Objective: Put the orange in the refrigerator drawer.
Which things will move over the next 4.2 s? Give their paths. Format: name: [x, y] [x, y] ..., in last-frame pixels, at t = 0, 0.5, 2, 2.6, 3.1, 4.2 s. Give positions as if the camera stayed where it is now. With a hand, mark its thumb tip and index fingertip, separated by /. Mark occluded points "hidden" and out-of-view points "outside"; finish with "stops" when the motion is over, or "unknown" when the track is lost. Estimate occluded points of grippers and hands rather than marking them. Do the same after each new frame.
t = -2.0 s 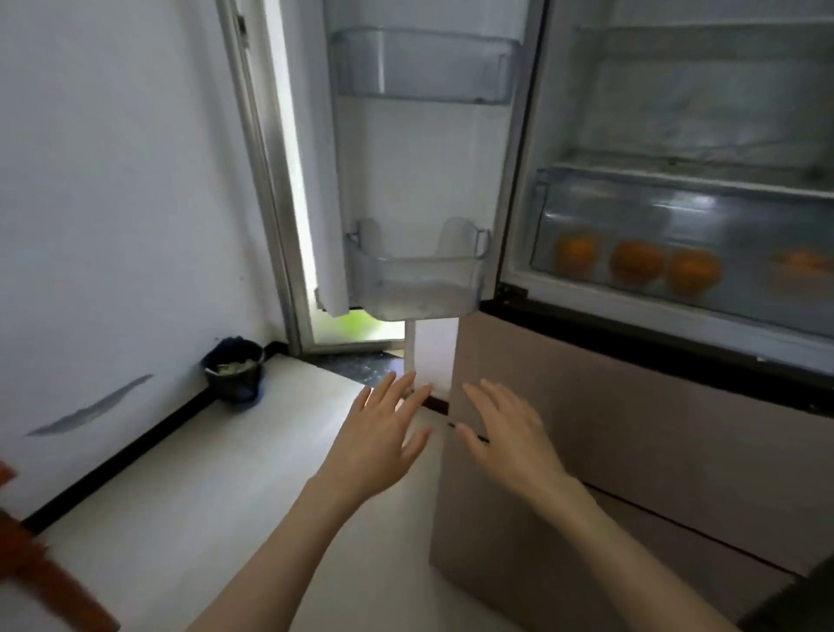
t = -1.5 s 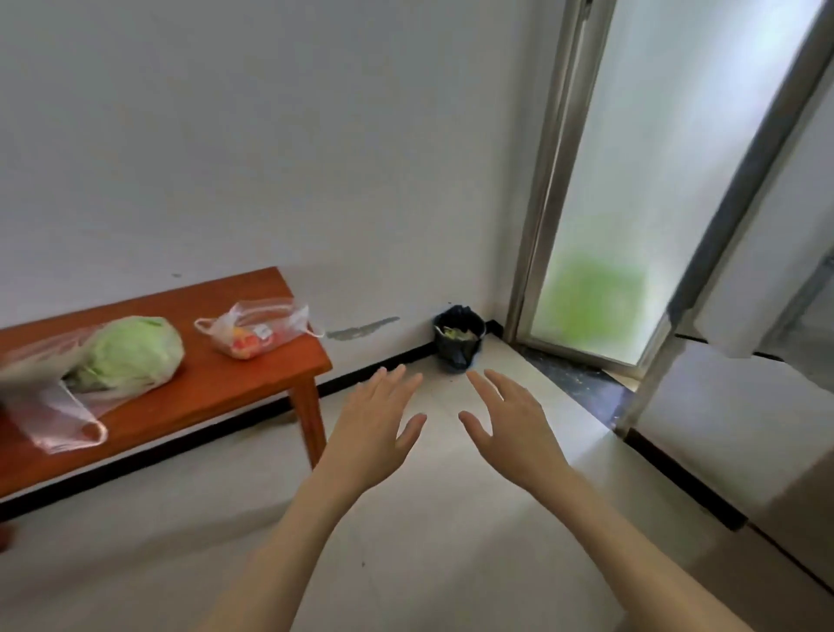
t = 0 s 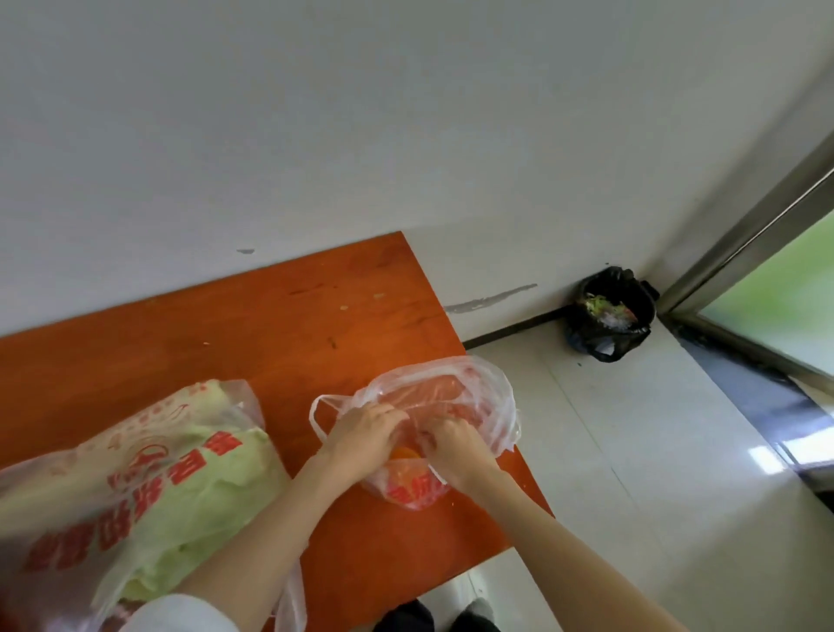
orange with dark spots: hidden [376, 448] outside hidden hidden hidden
small clear plastic bag with red print: [430, 427] [414, 433] stops
left hand: [396, 425]/[412, 407] [362, 447]/[384, 399] unknown
right hand: [422, 435]/[412, 437] [384, 492]/[388, 437] unknown

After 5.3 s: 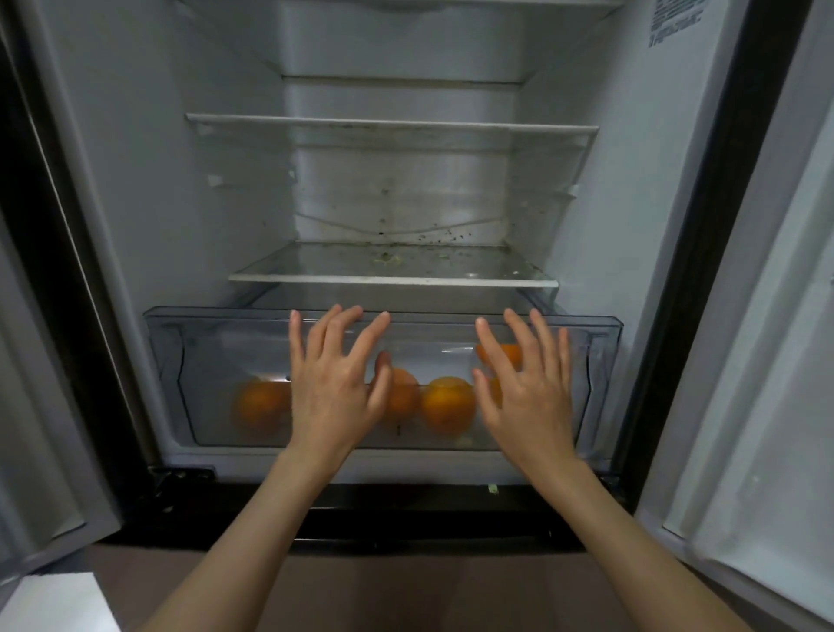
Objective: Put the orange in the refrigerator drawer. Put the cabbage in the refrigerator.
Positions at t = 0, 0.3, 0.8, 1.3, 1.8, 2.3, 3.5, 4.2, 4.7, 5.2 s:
clear refrigerator drawer: [382, 381] [387, 357] [393, 334] [391, 334] [391, 334] [391, 334] hidden hidden hidden hidden
left hand: [384, 353]/[379, 315] [390, 332]/[385, 300] [398, 317]/[393, 275] [392, 348]/[393, 299] [355, 574]/[341, 475] outside unknown
right hand: [481, 364]/[486, 317] [469, 337]/[476, 303] [455, 316]/[462, 277] [440, 354]/[455, 311] [395, 539]/[401, 462] outside unknown

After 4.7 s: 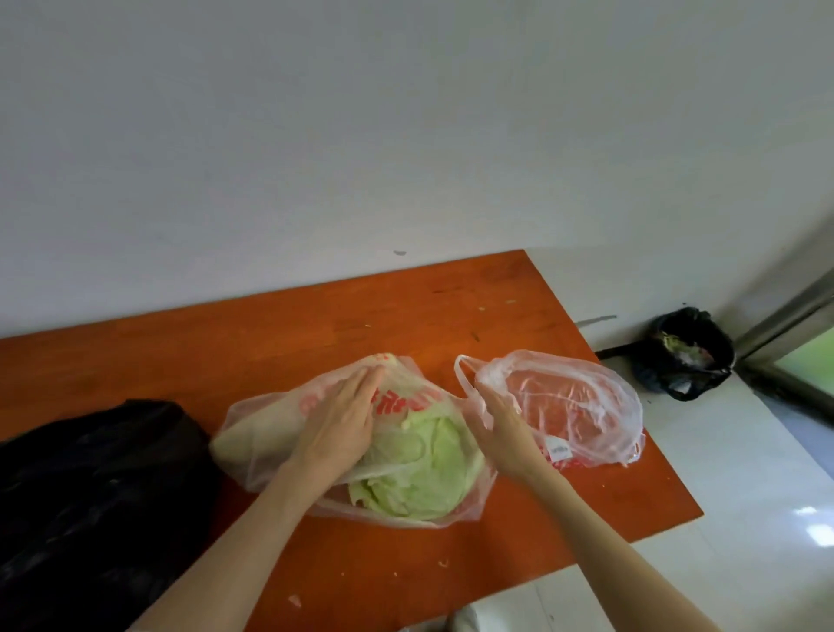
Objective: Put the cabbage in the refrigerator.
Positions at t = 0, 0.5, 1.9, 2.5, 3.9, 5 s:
green cabbage: [417, 459] [417, 459] [417, 459] [422, 451] [416, 481] hidden
large clear plastic bag with red print: [352, 440] [357, 430] [326, 446] [326, 446] [326, 446] hidden
left hand: [375, 396]/[381, 355] [374, 438]/[399, 403] [349, 527]/[339, 483] [377, 425]/[386, 439] [430, 463]/[387, 405] unknown
right hand: [461, 405]/[465, 368] [463, 427]/[456, 417] [480, 468]/[477, 443] [479, 442]/[471, 468] [474, 470]/[449, 470] unknown

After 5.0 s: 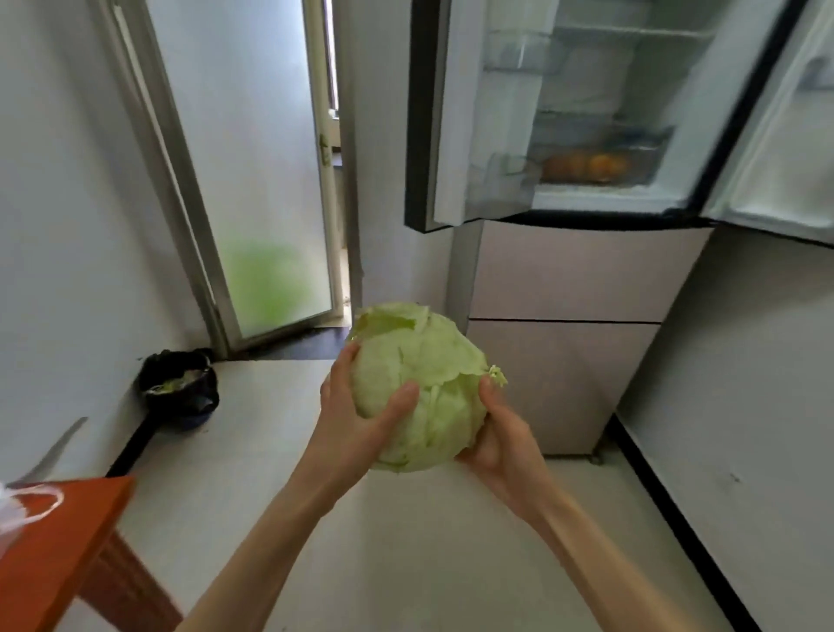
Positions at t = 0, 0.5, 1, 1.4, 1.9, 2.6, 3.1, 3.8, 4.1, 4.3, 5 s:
green cabbage: [414, 387] [617, 219] [671, 146] [671, 98] [648, 73] [640, 80] [637, 81] [647, 78] [659, 81] stops
left hand: [419, 385]/[362, 329] [623, 217]/[577, 189] [679, 159]/[637, 126] [683, 101]/[648, 79] [652, 70]/[633, 57] [653, 69]/[624, 72] [635, 86]/[623, 70] [636, 92]/[635, 70] [641, 98]/[641, 73] [641, 121]/[646, 91] [563, 242]/[541, 223]
right hand: [469, 375]/[441, 364] [646, 227]/[627, 226] [694, 148]/[679, 158] [692, 99]/[677, 100] [661, 66]/[652, 73] [655, 68]/[651, 90] [655, 74]/[653, 80] [657, 91]/[663, 79] [659, 98]/[671, 79] [653, 124]/[661, 99] [572, 230]/[561, 202]

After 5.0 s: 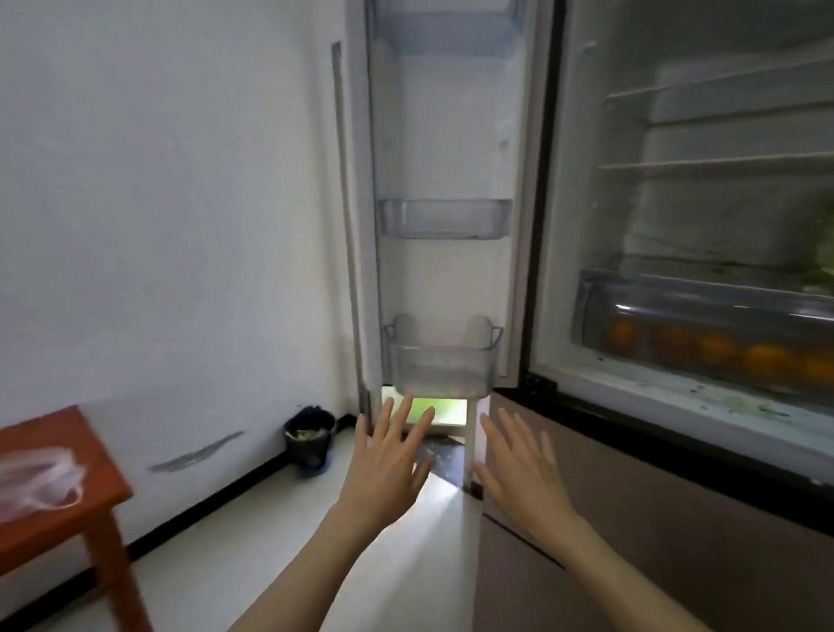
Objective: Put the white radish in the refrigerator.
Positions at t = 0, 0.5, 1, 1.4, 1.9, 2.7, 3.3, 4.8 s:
left hand: [429, 467]/[426, 425] outside outside outside outside outside outside outside
right hand: [473, 455]/[482, 406] [69, 588]/[103, 516] outside outside outside outside outside outside

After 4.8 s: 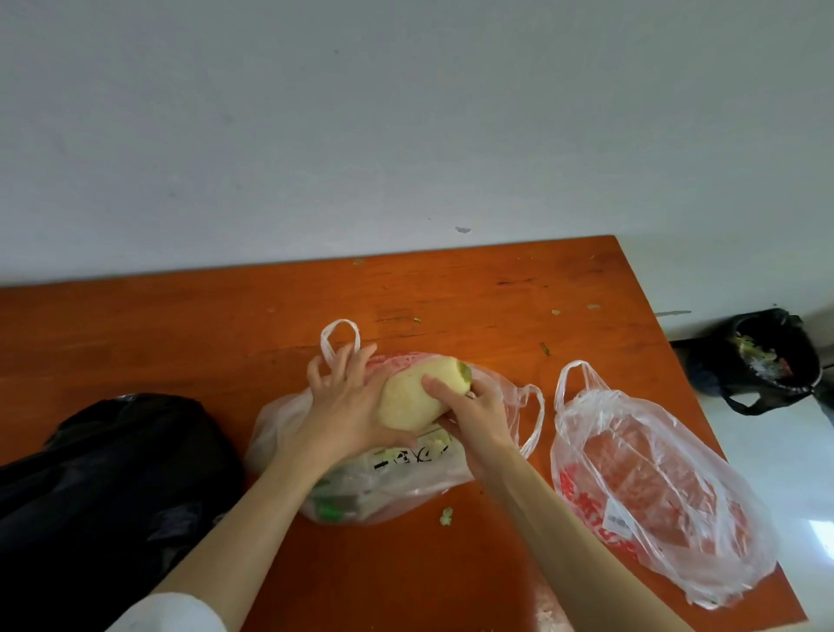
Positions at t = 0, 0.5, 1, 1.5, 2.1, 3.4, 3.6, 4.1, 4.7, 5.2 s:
long white radish: [384, 410] [457, 360] [539, 375] outside hidden hidden hidden hidden hidden hidden
large clear plastic bag with red print: [384, 443] [404, 466] [404, 466] [404, 466] hidden hidden hidden hidden hidden hidden
left hand: [424, 438]/[397, 354] [501, 382]/[449, 293] [591, 343]/[530, 294] outside unknown
right hand: [422, 380]/[435, 377] [506, 309]/[503, 288] [558, 470]/[563, 390] outside unknown

